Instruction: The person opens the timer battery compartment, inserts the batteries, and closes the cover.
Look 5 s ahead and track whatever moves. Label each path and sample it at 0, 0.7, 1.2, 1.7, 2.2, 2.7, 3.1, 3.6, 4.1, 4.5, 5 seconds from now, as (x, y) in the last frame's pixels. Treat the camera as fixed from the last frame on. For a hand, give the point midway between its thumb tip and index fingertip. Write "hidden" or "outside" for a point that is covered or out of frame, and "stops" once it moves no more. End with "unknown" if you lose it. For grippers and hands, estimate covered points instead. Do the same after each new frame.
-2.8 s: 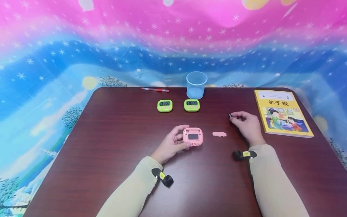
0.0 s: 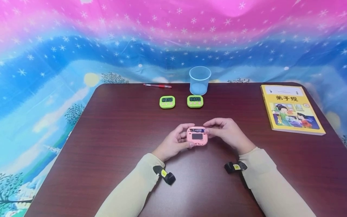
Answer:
pink battery cover: (223, 131) (223, 131) (223, 131) (223, 131) (223, 131) (222, 131) (222, 130) (223, 129) (215, 126) (208, 127) (200, 134)
right hand: (206, 129) (205, 130) (205, 129) (210, 125) (221, 122) (227, 129) (228, 131) (228, 131) (221, 128) (215, 129) (207, 135)

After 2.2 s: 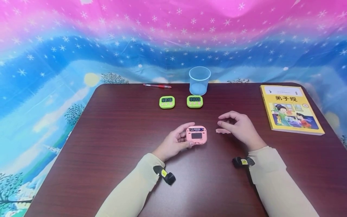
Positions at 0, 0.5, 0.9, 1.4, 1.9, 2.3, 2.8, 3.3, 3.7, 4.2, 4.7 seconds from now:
pink battery cover: (222, 131) (222, 131) (222, 130) (222, 129) (215, 126) (208, 127) (200, 134) (197, 132) (195, 127) (190, 127) (191, 127)
left hand: (196, 134) (196, 134) (196, 134) (196, 135) (197, 135) (198, 137) (199, 139) (197, 136) (195, 131) (190, 127) (192, 127)
right hand: (220, 122) (227, 129) (228, 131) (227, 131) (221, 128) (214, 129) (206, 135) (203, 132) (200, 128) (196, 129) (196, 130)

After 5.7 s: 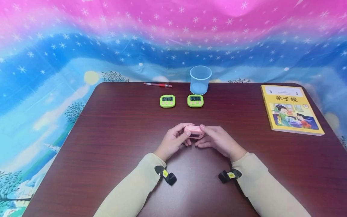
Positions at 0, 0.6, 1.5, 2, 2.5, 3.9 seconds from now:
pink digital timer: (194, 133) (195, 131) (195, 127) (196, 126) (203, 122) hidden
left hand: (195, 129) (193, 129) (193, 129) (193, 127) (200, 123) unknown
right hand: (200, 132) (200, 130) (200, 128) (203, 127) (209, 122) unknown

